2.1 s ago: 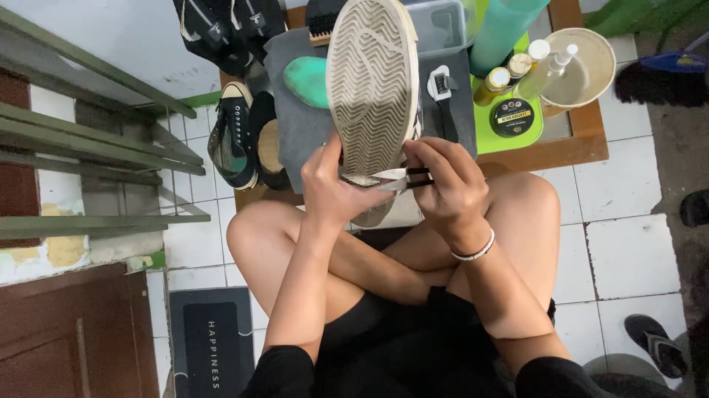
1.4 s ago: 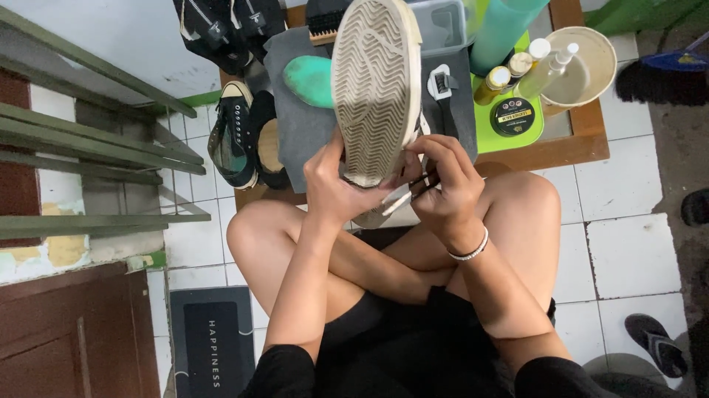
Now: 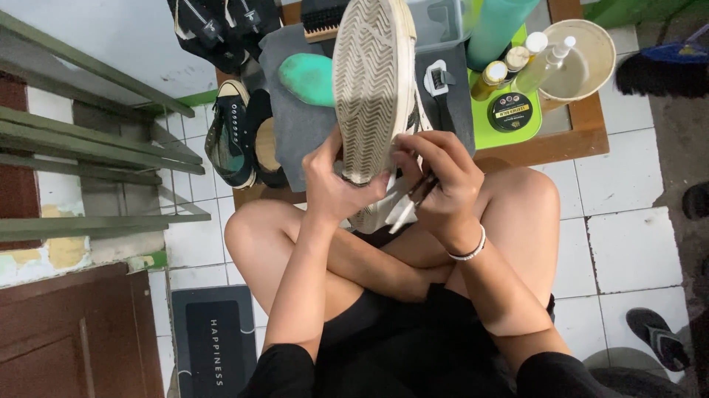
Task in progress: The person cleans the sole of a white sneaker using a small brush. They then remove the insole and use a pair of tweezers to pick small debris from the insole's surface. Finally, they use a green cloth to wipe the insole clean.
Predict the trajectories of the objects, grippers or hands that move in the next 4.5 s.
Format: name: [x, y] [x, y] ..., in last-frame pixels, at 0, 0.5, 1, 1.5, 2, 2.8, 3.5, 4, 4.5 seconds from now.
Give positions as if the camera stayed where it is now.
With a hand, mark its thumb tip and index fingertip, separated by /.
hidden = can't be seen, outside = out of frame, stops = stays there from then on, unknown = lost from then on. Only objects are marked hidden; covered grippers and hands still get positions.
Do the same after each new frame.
white sneaker with black stripes: [374, 99] [379, 100] [378, 103] [388, 108] [383, 119] [376, 119] [384, 108] [394, 112] [521, 59]
black-handled thread snips: [412, 202] [406, 196] [413, 194] [443, 178] [471, 174] [450, 184] [431, 193] [425, 187] [558, 202]
left hand: [389, 168]/[361, 118] [394, 165]/[366, 123] [388, 166]/[365, 126] [395, 172]/[367, 115] [377, 167]/[369, 140] [369, 170]/[354, 127] [398, 178]/[363, 115] [416, 178]/[385, 132] [520, 176]/[491, 110]
right hand: [398, 144]/[400, 141] [413, 134]/[409, 142] [404, 141]/[404, 136] [432, 127]/[427, 131] [430, 133]/[438, 126] [679, 103]/[669, 84] [411, 151]/[412, 147] [433, 148]/[427, 148] [567, 141]/[568, 137]

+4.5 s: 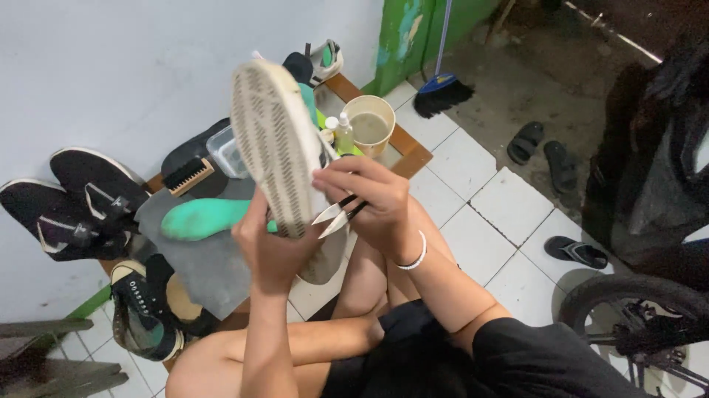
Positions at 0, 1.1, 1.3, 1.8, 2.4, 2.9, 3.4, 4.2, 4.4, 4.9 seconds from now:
white sneaker with black stripes: [279, 149] [231, 182] [231, 184] [226, 186] [229, 187] [223, 189] [221, 189] [223, 187] [222, 187] [215, 187]
black-handled thread snips: [340, 211] [290, 232] [293, 236] [282, 245] [293, 239] [291, 237] [278, 246] [266, 246] [283, 244] [263, 255]
left hand: [330, 209]/[286, 183] [289, 234]/[228, 202] [288, 235]/[224, 200] [292, 237]/[218, 200] [286, 236]/[216, 201] [288, 234]/[211, 205] [293, 236]/[226, 212] [295, 235]/[208, 201] [289, 237]/[203, 204] [280, 226]/[205, 200]
right hand: [319, 178]/[314, 176] [262, 199]/[260, 203] [263, 199]/[258, 206] [261, 205]/[257, 210] [264, 208]/[262, 210] [264, 205]/[262, 210] [254, 205]/[253, 209] [254, 203]/[249, 204] [257, 208]/[252, 210] [251, 209]/[253, 208]

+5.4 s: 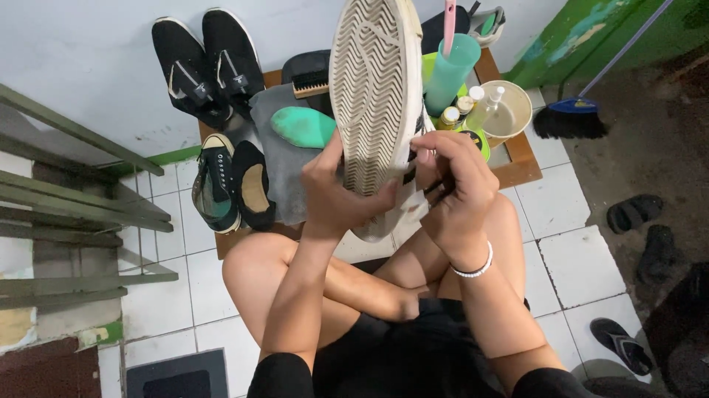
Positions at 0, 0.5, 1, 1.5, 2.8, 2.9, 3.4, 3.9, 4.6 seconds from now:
white sneaker with black stripes: [378, 111] [382, 116] [382, 117] [377, 117] [259, 136] [273, 133] [268, 131] [278, 156] [168, 187]
black-handled thread snips: [427, 195] [490, 227] [448, 222] [453, 237] [397, 138] [398, 137] [418, 153] [389, 158] [462, 163]
green and grey insole: [306, 127] [306, 127] [306, 127] [306, 127] [306, 127] [306, 127] [306, 127] [363, 110] [365, 122]
left hand: [402, 179]/[353, 114] [397, 182]/[352, 113] [399, 184]/[355, 117] [397, 184]/[352, 118] [220, 123]/[238, 112] [246, 121]/[260, 119] [245, 131]/[253, 128] [230, 152]/[236, 144] [110, 220]/[116, 195]
right hand: [427, 144]/[415, 150] [483, 164]/[452, 177] [423, 164]/[412, 161] [436, 173]/[416, 166] [409, 130]/[416, 119] [412, 129]/[414, 124] [417, 130]/[413, 136] [388, 141]/[387, 152] [429, 145]/[424, 154]

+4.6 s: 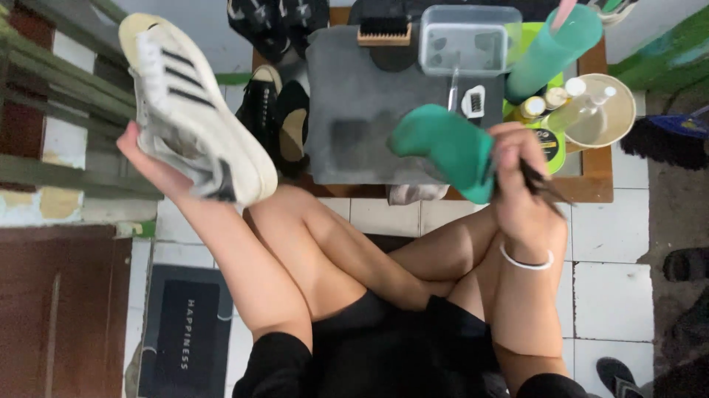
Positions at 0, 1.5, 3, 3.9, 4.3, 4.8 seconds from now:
white sneaker with black stripes: [197, 111] [338, 101] [343, 66] stops
black-handled thread snips: [543, 188] [636, 217] [572, 236] [483, 152] [459, 179] [436, 181]
green and grey insole: [445, 149] [483, 186] [440, 129] [378, 102] [376, 110] [390, 88]
small clear plastic cap: hidden [558, 190] [521, 184] [439, 145] stops
left hand: [130, 133]/[145, 105] [294, 75]/[315, 87] [430, 132]/[424, 140] [394, 111]/[386, 96] [384, 145]/[401, 78] [398, 118]/[325, 67]
right hand: [510, 153]/[496, 160] [584, 170]/[570, 178] [577, 183]/[543, 180] [464, 127]/[437, 137] [424, 167]/[428, 182] [419, 182]/[397, 172]

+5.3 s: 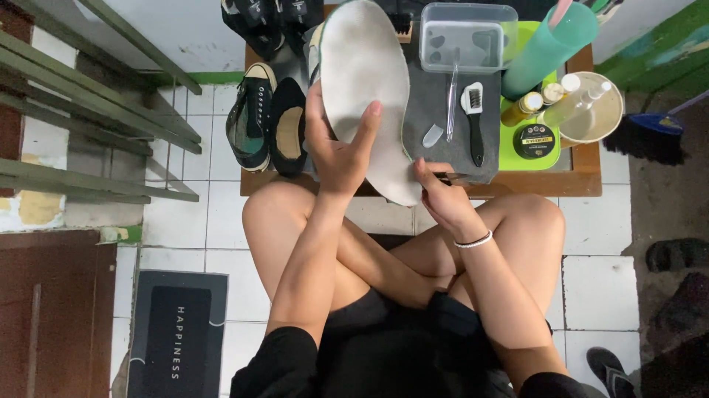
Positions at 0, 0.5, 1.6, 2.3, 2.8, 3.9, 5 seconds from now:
black-handled thread snips: [449, 177] [457, 155] [449, 153] [439, 161] [436, 162] [500, 180] [536, 147]
green and grey insole: [371, 102] [364, 107] [375, 127] [386, 136] [388, 136] [428, 169] [466, 132]
left hand: [383, 103]/[346, 75] [382, 100]/[365, 101] [401, 130]/[380, 121] [406, 146]/[398, 142] [407, 147]/[398, 141] [446, 175]/[438, 159] [444, 206]/[436, 189]
right hand: [420, 161]/[414, 175] [431, 161]/[432, 146] [445, 164]/[456, 153] [436, 169]/[443, 167] [435, 169]/[437, 165] [471, 158]/[476, 149] [502, 133]/[499, 147]

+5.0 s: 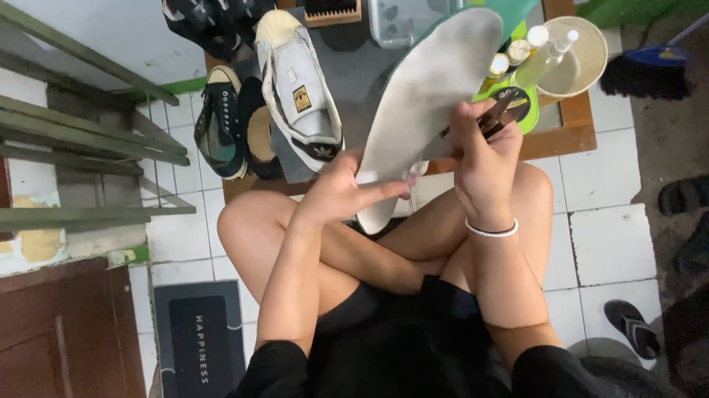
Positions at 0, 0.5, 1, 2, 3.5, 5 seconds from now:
black-handled thread snips: [496, 115] [467, 130] [448, 135] [451, 137] [419, 130] [421, 136]
green and grey insole: [421, 111] [352, 97] [300, 85] [330, 103] [362, 119] [374, 124]
left hand: [409, 193]/[400, 175] [394, 153]/[381, 122] [390, 154]/[351, 107] [380, 153]/[379, 133] [393, 175]/[390, 160] [400, 184]/[397, 173]
right hand: [460, 105]/[459, 121] [425, 127]/[425, 126] [407, 136]/[405, 135] [413, 140]/[411, 134] [390, 167]/[404, 155] [395, 179]/[418, 159]

